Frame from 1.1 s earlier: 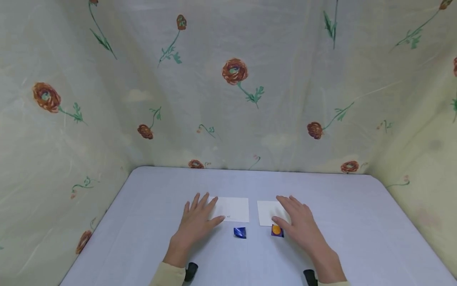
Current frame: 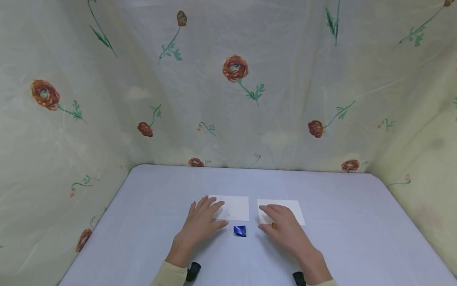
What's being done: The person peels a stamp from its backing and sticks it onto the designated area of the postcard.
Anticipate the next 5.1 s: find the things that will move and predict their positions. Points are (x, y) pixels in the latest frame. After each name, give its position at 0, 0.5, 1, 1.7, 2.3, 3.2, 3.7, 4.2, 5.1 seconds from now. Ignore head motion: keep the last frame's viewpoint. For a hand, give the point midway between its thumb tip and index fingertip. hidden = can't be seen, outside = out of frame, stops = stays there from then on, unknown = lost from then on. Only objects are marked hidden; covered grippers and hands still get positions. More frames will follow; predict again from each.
right hand: (266, 211) (260, 216) (256, 217) (252, 222) (251, 221) (250, 222) (251, 224) (251, 224) (258, 219)

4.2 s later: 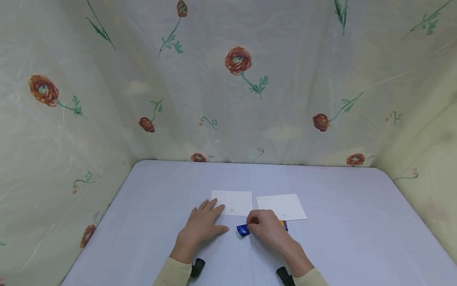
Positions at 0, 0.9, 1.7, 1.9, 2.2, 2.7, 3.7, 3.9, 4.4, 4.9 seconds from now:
blue stamp: (243, 230) (248, 222) (253, 214) (254, 213) (254, 211) (253, 210) (249, 210) stops
right hand: (255, 220) (261, 215) (267, 210) (267, 209) (267, 207) (266, 207) (263, 207) stops

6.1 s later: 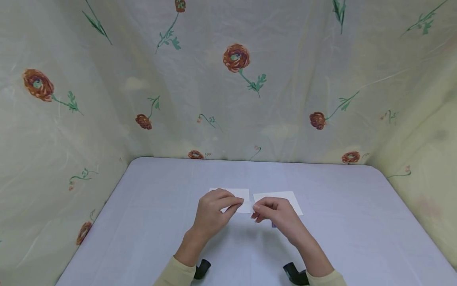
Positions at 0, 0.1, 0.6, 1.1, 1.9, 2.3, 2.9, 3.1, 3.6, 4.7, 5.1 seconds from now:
left hand: (249, 199) (250, 199) (251, 200) (250, 198) (252, 204) (252, 204) (253, 204) (254, 204) (254, 205) stops

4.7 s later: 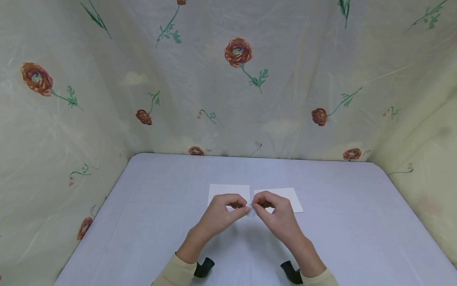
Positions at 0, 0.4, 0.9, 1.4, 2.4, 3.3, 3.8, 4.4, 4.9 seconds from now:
blue stamp: (250, 207) (250, 208) (251, 207) (250, 206) (249, 205) (246, 204) (244, 202) stops
white stamp backing paper: (251, 207) (251, 208) (252, 208) (250, 208) (251, 209) (251, 210) (253, 210) (251, 243) (252, 246)
right hand: (260, 201) (260, 201) (262, 200) (262, 201) (263, 202) (266, 202) (269, 202) (264, 227) (264, 232)

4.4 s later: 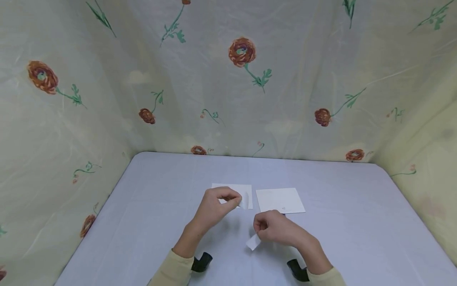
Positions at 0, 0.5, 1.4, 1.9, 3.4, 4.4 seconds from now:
blue stamp: (244, 201) (244, 201) (249, 209) (252, 211) (255, 207) (255, 205)
left hand: (249, 196) (249, 196) (255, 202) stops
right hand: (266, 227) (266, 232) (265, 199) (265, 204) (268, 200) (268, 199)

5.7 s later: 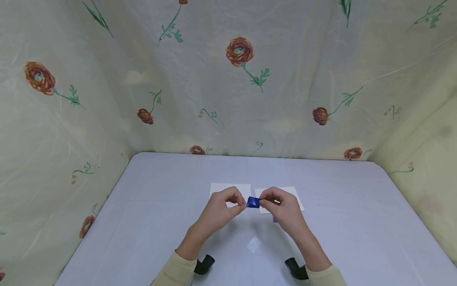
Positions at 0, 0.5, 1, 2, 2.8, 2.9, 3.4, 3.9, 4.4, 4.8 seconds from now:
blue stamp: (253, 202) (252, 203) (252, 204) (245, 200) (245, 197) (245, 197) (246, 195) (245, 194) stops
left hand: (252, 201) (252, 199) (254, 200) (248, 196) (248, 192) (248, 192) (249, 191) (247, 190) stops
right hand: (266, 196) (265, 197) (265, 197) (258, 194) (257, 193) (257, 192) (258, 190) (256, 188) stops

